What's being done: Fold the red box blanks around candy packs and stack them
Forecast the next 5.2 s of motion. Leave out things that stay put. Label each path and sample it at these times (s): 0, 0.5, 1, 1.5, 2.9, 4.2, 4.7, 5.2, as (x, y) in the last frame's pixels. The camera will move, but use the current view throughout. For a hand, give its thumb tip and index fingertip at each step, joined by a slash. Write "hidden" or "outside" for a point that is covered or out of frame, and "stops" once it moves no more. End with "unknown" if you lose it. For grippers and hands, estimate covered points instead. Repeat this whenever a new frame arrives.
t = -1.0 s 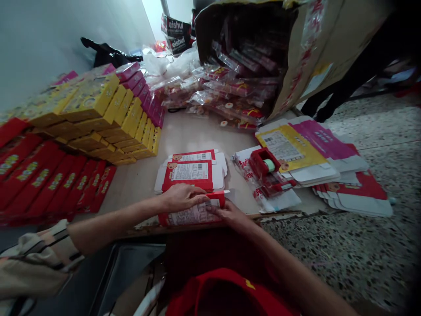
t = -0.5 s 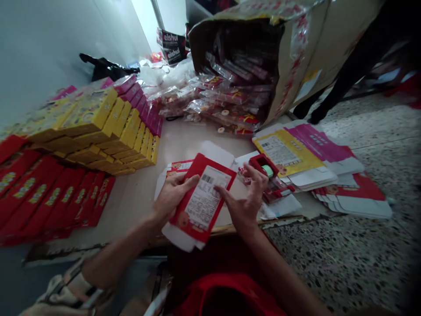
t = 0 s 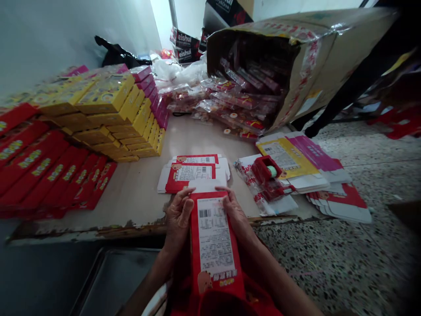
red cardboard candy box: (214, 239) (220, 243) (218, 231) (205, 200) (259, 254) (151, 187) (154, 178) (159, 164)
clear plastic candy pack: hidden hidden hidden hidden hidden (238, 119) (233, 113) (171, 76)
left hand: (193, 198)/(194, 193) (209, 196)/(209, 197) (208, 196)/(206, 196) (201, 170)/(193, 169) (284, 214)/(265, 209) (177, 181)/(169, 161) unknown
right hand: (223, 197)/(216, 187) (231, 198)/(223, 194) (227, 196)/(227, 193) (287, 175)/(287, 171) (277, 214)/(263, 199) (231, 109)/(237, 99) (229, 116)/(231, 110) (173, 94)/(184, 101)

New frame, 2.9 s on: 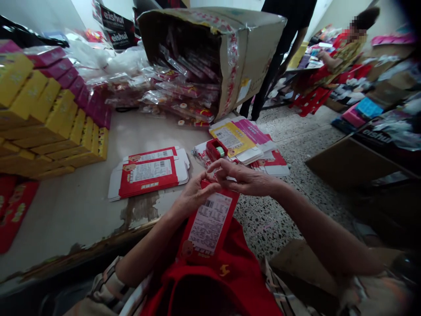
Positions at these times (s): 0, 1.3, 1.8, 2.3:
red cardboard candy box: (209, 221) (95, 199) (93, 186) (89, 167)
clear plastic candy pack: hidden (186, 110) (179, 104) (61, 53)
left hand: (223, 183)/(213, 184) (131, 185)/(117, 164) unknown
right hand: (218, 184)/(207, 175) (176, 100)/(180, 89) (176, 107)/(176, 101) (70, 76)/(93, 86)

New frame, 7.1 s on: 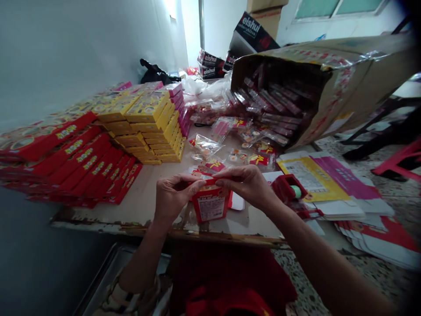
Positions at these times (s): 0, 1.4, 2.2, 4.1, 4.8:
red cardboard candy box: (210, 200) (247, 262) (258, 264) (149, 180) (141, 182)
left hand: (205, 184)/(202, 180) (247, 227)/(247, 230) (269, 227)/(262, 233) (164, 182)/(162, 170) (210, 197)/(215, 175)
right hand: (216, 184)/(212, 179) (308, 204)/(309, 211) (322, 225)/(330, 229) (246, 222)/(244, 221) (224, 165)/(221, 158)

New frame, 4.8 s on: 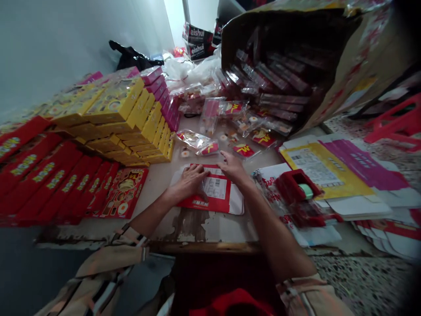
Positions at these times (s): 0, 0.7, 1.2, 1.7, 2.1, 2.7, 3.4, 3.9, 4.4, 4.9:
red cardboard candy box: (209, 190) (208, 236) (211, 240) (215, 220) (245, 284) (233, 275) (239, 272) (254, 278) outside (298, 314)
left hand: (206, 200)/(210, 174) (221, 227)/(224, 220) (219, 219)/(219, 212) (217, 193)/(208, 195) (217, 223)/(198, 200) (218, 217)/(215, 202) (227, 233)/(223, 224) (236, 205)/(227, 199) (271, 242)/(256, 241) (295, 235)/(277, 237)
right hand: (218, 164)/(215, 155) (223, 237)/(222, 222) (220, 237)/(214, 227) (226, 218)/(244, 195) (239, 238)/(243, 195) (244, 217)/(240, 203) (243, 231)/(241, 221) (333, 212)/(331, 216) (357, 243)/(353, 249) (358, 251)/(356, 234)

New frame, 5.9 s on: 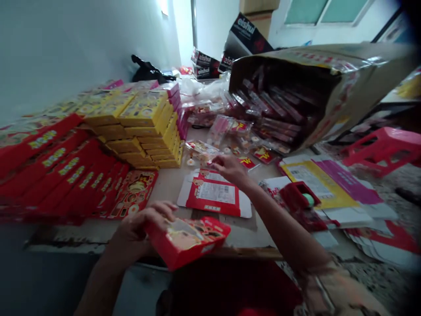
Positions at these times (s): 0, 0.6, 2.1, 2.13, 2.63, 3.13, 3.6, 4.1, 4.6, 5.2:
red cardboard candy box: (187, 239) (185, 236) (199, 224) (199, 225) (207, 233) (195, 218) (197, 218) (213, 223) (226, 216) (226, 211)
clear plastic candy pack: (203, 151) (201, 156) (265, 274) (266, 275) (271, 289) (254, 230) (251, 222) (239, 210) (226, 196) (225, 201)
left hand: (165, 241)/(157, 238) (206, 270)/(205, 211) (210, 254)/(230, 218) (210, 254)/(229, 218) (215, 256)/(232, 223) (205, 237)/(213, 201) (208, 235)/(214, 199) (224, 241)/(228, 200) (216, 218)/(212, 198) (212, 217)/(208, 203)
right hand: (210, 166)/(211, 166) (198, 160)/(203, 150) (251, 260)/(239, 239) (251, 261)/(240, 240) (245, 258)/(246, 236) (284, 232)/(279, 217) (272, 226)/(279, 216) (242, 223)/(236, 231) (244, 207)/(249, 187) (243, 207)/(239, 201)

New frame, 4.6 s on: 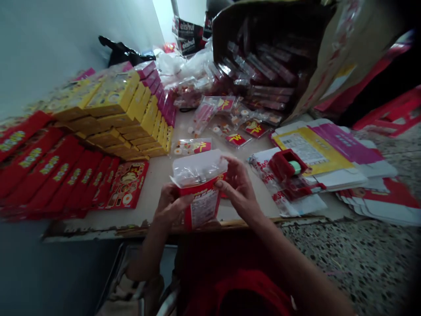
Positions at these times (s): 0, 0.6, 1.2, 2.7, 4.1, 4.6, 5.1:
red cardboard candy box: (201, 193) (201, 189) (201, 201) (238, 247) (269, 277) (255, 274) (101, 216)
left hand: (192, 196)/(191, 179) (187, 196)/(183, 183) (191, 203)/(187, 199) (227, 206)/(224, 212) (277, 210)/(279, 228) (287, 260)/(267, 238) (95, 231)/(99, 219)
right hand: (214, 182)/(222, 162) (217, 183)/(214, 177) (220, 192)/(204, 187) (308, 179)/(309, 188) (298, 240)/(271, 204) (274, 240)/(258, 212) (244, 220)/(238, 210)

